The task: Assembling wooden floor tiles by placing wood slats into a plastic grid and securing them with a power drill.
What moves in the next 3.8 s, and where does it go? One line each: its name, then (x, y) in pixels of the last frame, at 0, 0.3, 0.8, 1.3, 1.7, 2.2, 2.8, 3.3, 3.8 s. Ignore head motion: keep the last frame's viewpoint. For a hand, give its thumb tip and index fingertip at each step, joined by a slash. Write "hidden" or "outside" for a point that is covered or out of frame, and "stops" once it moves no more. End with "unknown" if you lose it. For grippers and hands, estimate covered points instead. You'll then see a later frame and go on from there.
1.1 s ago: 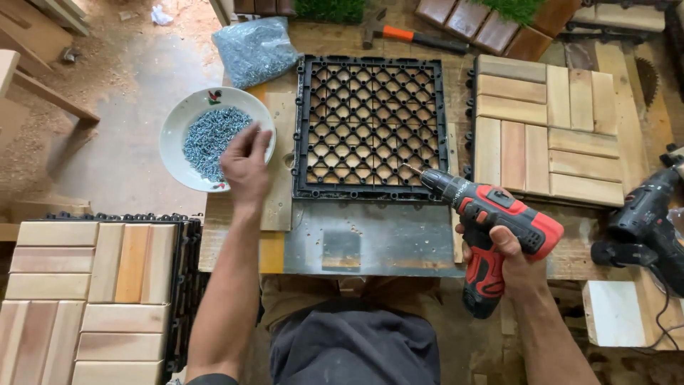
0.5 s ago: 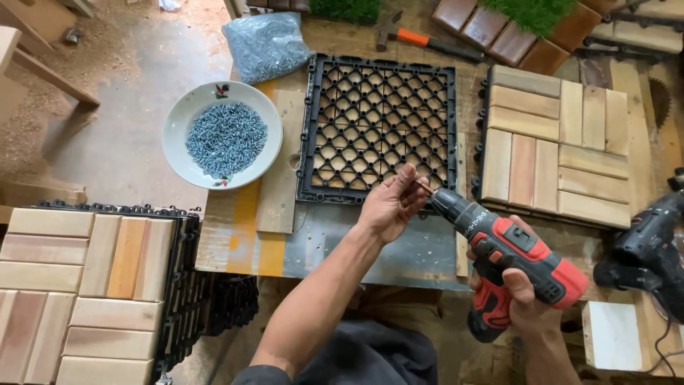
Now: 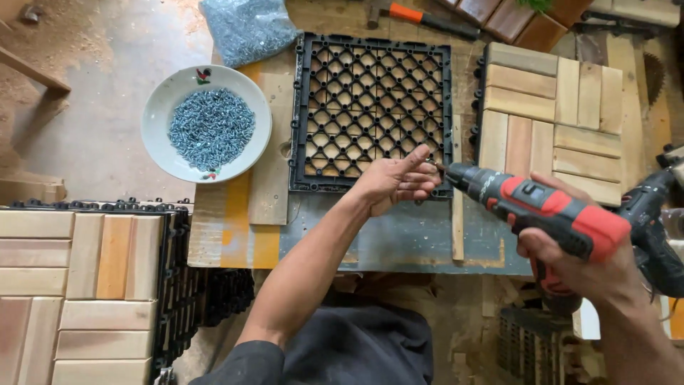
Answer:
red and black cordless drill: (550, 217) (557, 181) (534, 155) (510, 166) (560, 187) (544, 175) (536, 134) stops
left hand: (426, 149)/(434, 171) (437, 197)/(422, 132) (434, 199)/(420, 133) (433, 200)/(419, 134) (313, 123)/(300, 107) (449, 200)/(436, 136) (445, 204)/(433, 140) (442, 208)/(430, 142) (271, 114)/(252, 101)
right hand: (524, 236)/(539, 177) (523, 185)/(523, 172) (494, 165)/(505, 171) (483, 192)/(472, 144) (524, 204)/(551, 142) (552, 190)/(569, 146) (452, 177)/(461, 180) (447, 178)/(450, 190) (545, 176)/(562, 123)

